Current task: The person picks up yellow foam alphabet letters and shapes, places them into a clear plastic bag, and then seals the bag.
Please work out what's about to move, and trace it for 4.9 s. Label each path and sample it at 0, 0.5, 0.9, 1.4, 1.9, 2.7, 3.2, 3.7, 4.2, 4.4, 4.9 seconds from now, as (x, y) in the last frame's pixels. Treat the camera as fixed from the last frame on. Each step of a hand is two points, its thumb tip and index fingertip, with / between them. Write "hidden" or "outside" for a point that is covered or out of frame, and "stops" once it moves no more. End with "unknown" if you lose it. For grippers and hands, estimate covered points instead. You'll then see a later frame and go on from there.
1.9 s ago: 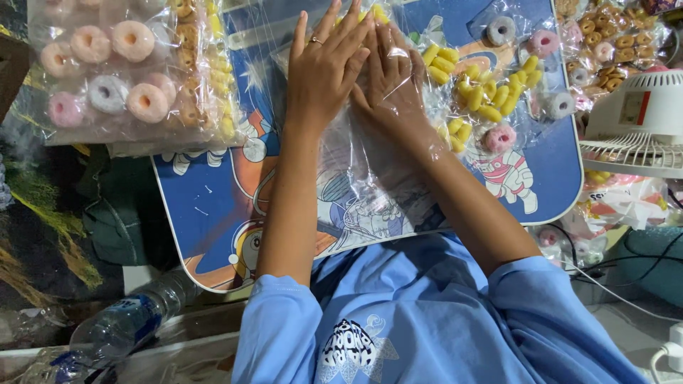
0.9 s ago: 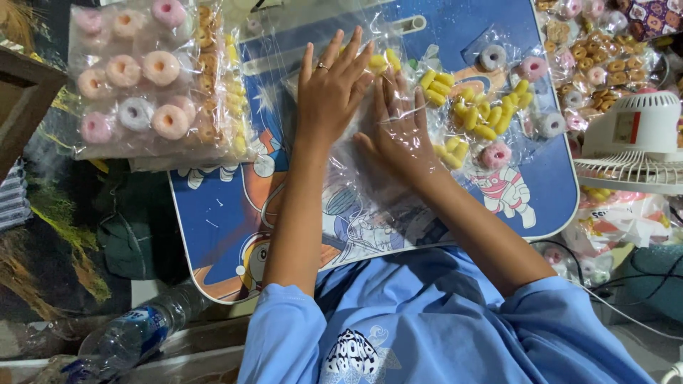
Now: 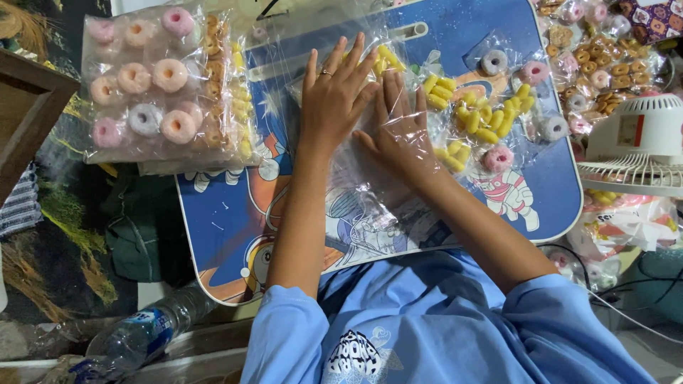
small clear packet of yellow pieces: (482, 118) (482, 118) (482, 118) (482, 118) (482, 118) (499, 117) (528, 20) (410, 60) (401, 64) (399, 69) (402, 74)
small clear packet of yellow pieces: (385, 61) (382, 52) (378, 49) stops
large clear plastic bag: (369, 143) (369, 143) (365, 144) (363, 142) (371, 139) (385, 150) stops
left hand: (378, 86)/(377, 47) (372, 79)/(372, 44) (372, 79)/(375, 44) (370, 81)/(374, 49) (376, 79)/(382, 61) (374, 81)/(383, 64) (428, 77)/(421, 32) (411, 86)/(390, 45) (405, 80)/(391, 57) (396, 75)/(386, 57) (392, 74)/(389, 64)
right hand: (354, 131)/(378, 81) (344, 123)/(369, 75) (346, 123)/(369, 79) (355, 126)/(371, 86) (363, 143)/(378, 98) (497, 145)/(519, 92) (573, 41)/(552, 2) (444, 59)/(412, 48) (412, 77)/(419, 57) (410, 76)/(417, 57) (427, 69)/(429, 58)

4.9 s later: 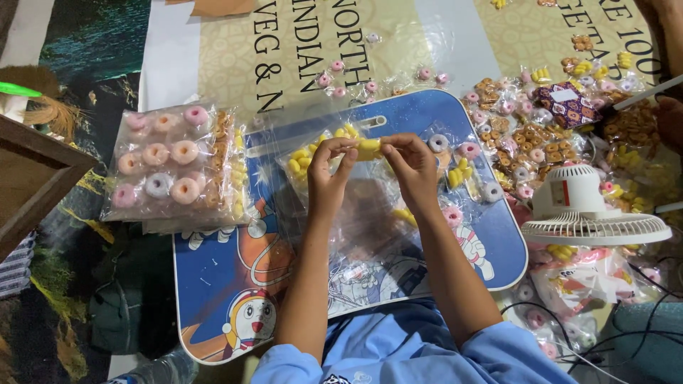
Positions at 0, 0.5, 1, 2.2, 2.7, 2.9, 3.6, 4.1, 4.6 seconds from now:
small clear packet of yellow pieces: (367, 149) (366, 157) (356, 163) (368, 156) (373, 158) (363, 152) (366, 143) (365, 150) (364, 162)
left hand: (356, 149)/(354, 142) (352, 148)/(354, 147) (338, 146)/(342, 147) (370, 161)/(361, 143) (370, 162)/(362, 152) (358, 155)/(348, 147) (355, 150)/(346, 145) (358, 152)/(349, 142) (349, 150)/(347, 151)

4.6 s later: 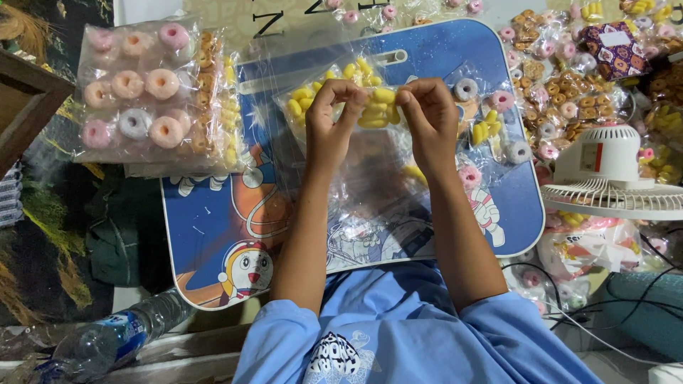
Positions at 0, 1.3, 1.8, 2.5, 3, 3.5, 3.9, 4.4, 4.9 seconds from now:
small clear packet of yellow pieces: (378, 108) (371, 102) (368, 104) (381, 87) (377, 92) (378, 90) (383, 86) (380, 94) (379, 101)
left hand: (362, 91)/(359, 93) (365, 95)/(365, 81) (355, 90)/(353, 89) (368, 97)/(359, 76) (349, 89)/(351, 84) (347, 89)/(349, 85) (360, 94)/(352, 81) (363, 99)/(358, 81) (372, 103)/(367, 87)
right hand: (402, 91)/(404, 90) (389, 99)/(388, 89) (388, 100)/(388, 92) (416, 85)/(412, 82) (404, 91)/(407, 89) (406, 90)/(409, 90) (415, 86)/(414, 86) (407, 89)/(408, 90) (404, 90)/(403, 94)

